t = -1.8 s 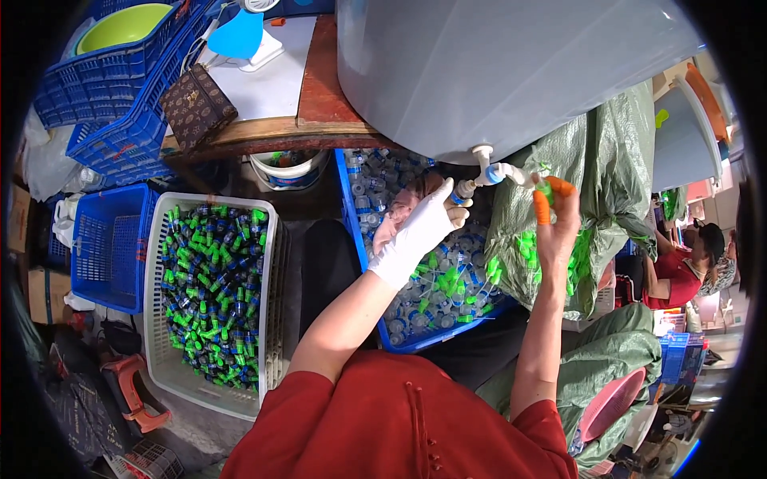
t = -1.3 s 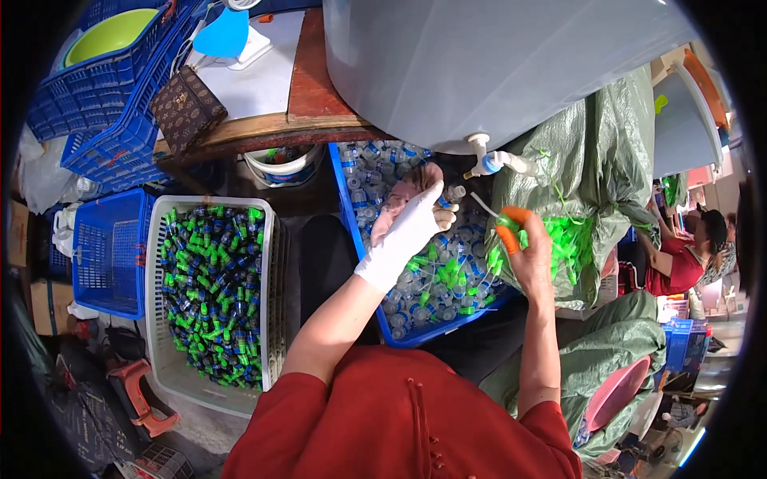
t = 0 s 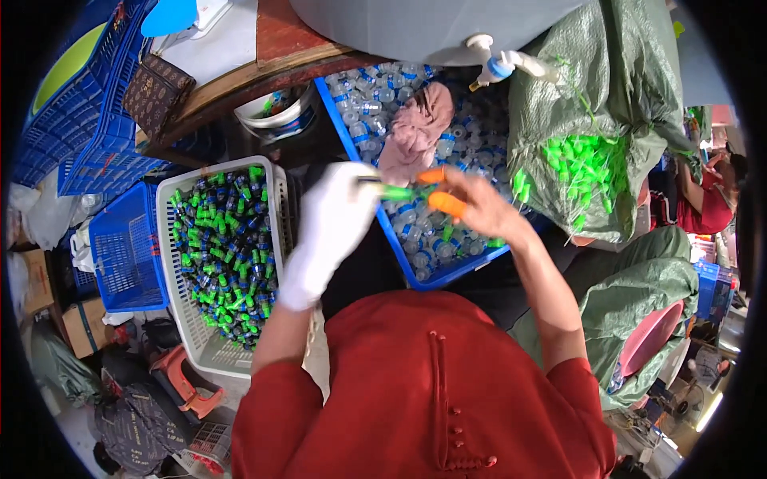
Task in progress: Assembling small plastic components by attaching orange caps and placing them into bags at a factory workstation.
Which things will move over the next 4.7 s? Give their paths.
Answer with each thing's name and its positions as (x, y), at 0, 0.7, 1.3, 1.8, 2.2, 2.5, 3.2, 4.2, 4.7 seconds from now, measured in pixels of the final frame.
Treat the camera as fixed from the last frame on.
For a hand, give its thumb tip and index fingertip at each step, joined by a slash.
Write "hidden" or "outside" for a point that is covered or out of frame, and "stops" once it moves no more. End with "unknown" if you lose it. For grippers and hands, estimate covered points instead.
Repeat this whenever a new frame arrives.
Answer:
small clear bottle with blue label: hidden (444, 155) (470, 93) (472, 94) (468, 99) (475, 127) (471, 145) (484, 203) (490, 182)
green cap with white stem: hidden (563, 148) (557, 90) (559, 89) (579, 94) (538, 109) (502, 140) (511, 206) hidden
left hand: (365, 184)/(365, 175) (448, 171)/(454, 167) (451, 88)/(471, 84) (442, 92)/(469, 91) (443, 88)/(473, 90) (460, 122)/(484, 126) (452, 142)/(467, 140) (475, 183)/(490, 197) (490, 188)/(491, 175)
right hand: (437, 191)/(445, 186) (547, 159)/(546, 136) (544, 102)/(547, 75) (546, 102)/(548, 74) (562, 104)/(568, 76) (522, 121)/(525, 91) (503, 154)/(506, 122) (501, 220)/(508, 197) (503, 191)/(508, 192)

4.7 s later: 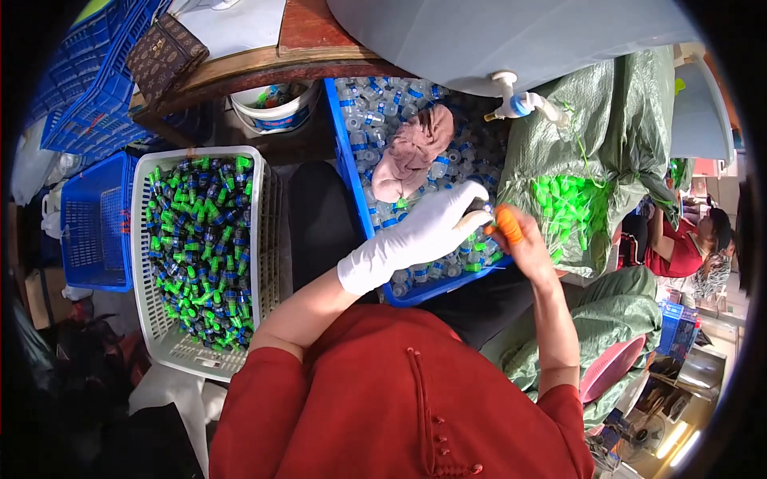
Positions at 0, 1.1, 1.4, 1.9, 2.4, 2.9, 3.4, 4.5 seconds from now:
small clear bottle with blue label: hidden hidden hidden hidden (471, 127) (472, 123) (472, 125) (477, 212)
green cap with white stem: hidden hidden hidden (428, 211) (590, 172) (552, 130) (587, 133) (507, 217)
pink cloth: (412, 151) (453, 141) (425, 137) stops
left hand: (482, 216)/(483, 204) (434, 129)/(446, 115) (404, 155)/(410, 141) (384, 199)/(384, 192) (477, 143)/(474, 114) (482, 137)/(478, 111) (476, 138)/(473, 112) (473, 220)/(488, 196)
right hand: (493, 220)/(495, 221) (433, 212)/(439, 195) (445, 185)/(452, 178) (432, 216)/(438, 204) (574, 177)/(582, 153) (538, 139)/(543, 121) (560, 138)/(566, 116) (504, 232)/(502, 208)

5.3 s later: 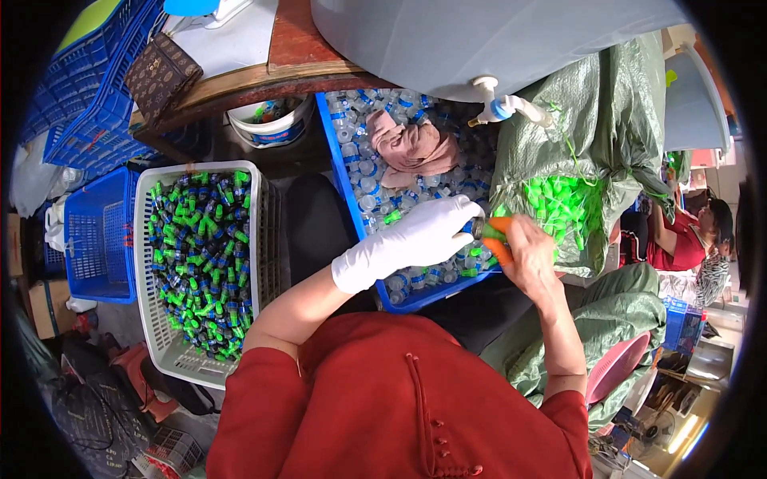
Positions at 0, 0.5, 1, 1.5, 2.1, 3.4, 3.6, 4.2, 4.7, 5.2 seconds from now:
small clear bottle with blue label: hidden hidden hidden hidden (459, 131) (461, 133) (453, 145) (434, 209) (441, 216) (449, 217)
green cap with white stem: hidden hidden hidden (474, 239) (607, 168) (571, 142) (527, 175) hidden hidden hidden
left hand: (471, 239)/(478, 215) (465, 239)/(477, 216) (365, 208)/(358, 197) (387, 182)/(389, 176) (437, 137)/(453, 123) (443, 122)/(463, 132) (435, 132)/(456, 142) (434, 216)/(435, 203) (435, 196)/(436, 206) (446, 197)/(444, 208)
right hand: (486, 238)/(497, 222) (476, 241)/(482, 227) (532, 206)/(542, 194) (480, 248)/(486, 232) (599, 174)/(615, 148) (551, 147)/(565, 131) (523, 179)/(531, 162) (464, 229)/(470, 214) (459, 234)/(467, 224) (466, 234)/(474, 226)

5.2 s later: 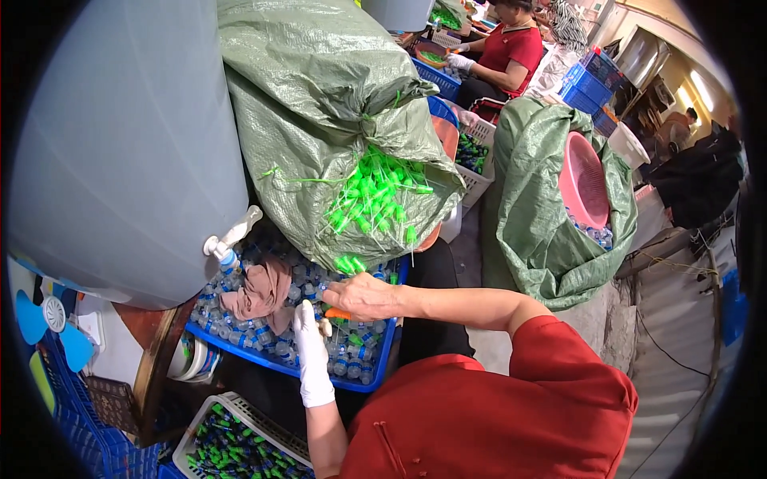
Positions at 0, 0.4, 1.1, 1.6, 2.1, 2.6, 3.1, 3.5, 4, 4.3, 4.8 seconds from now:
small clear bottle with blue label: (319, 310) (216, 385) hidden hidden hidden hidden hidden hidden hidden hidden hidden
small clear bottle with blue label: hidden hidden hidden (267, 302) (258, 268) (257, 261) (255, 263) (260, 268) (296, 294) (313, 312) (320, 307)
green cap with white stem: hidden hidden hidden hidden (301, 190) (272, 205) (274, 199) (280, 213) (287, 286) (315, 300) (330, 298)
left hand: (304, 301)/(315, 305) (205, 383)/(208, 377) (300, 319)/(289, 310) (261, 315)/(258, 299) (251, 282)/(254, 267) (244, 273)/(258, 261) (241, 274)/(258, 261) (246, 278)/(262, 265) (299, 300)/(287, 288) (301, 311)/(307, 305) (304, 301)/(316, 299)
right hand: (338, 308)/(335, 297) (336, 316)/(321, 292) (350, 327)/(341, 320) (314, 328)/(308, 326) (302, 210)/(289, 186) (279, 225)/(269, 209) (277, 212)/(264, 189) (282, 228)/(268, 205) (298, 288)/(281, 277) (329, 309)/(319, 301) (336, 303)/(330, 288)

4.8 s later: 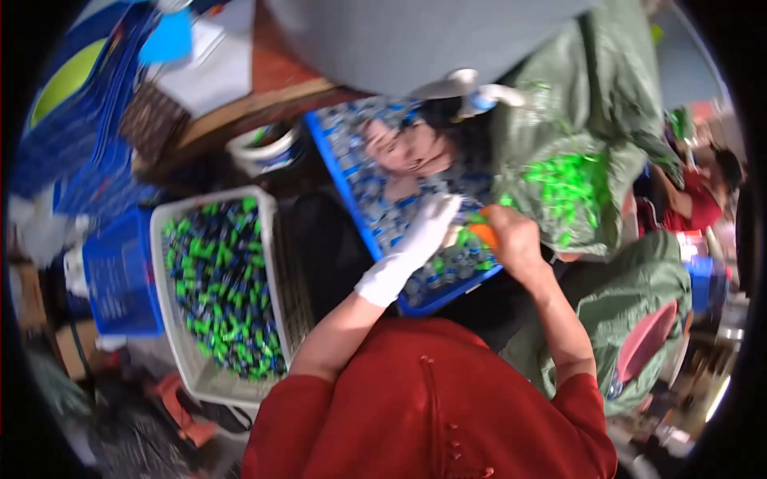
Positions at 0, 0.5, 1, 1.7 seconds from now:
small clear bottle with blue label: (459, 216) (475, 211) hidden hidden
left hand: (454, 198)/(457, 205) (466, 210)/(463, 199) (365, 217)/(363, 210) (419, 160)/(431, 147)
right hand: (476, 226)/(484, 211) (490, 217)/(475, 217) (477, 230)/(472, 215) (468, 235)/(469, 221)

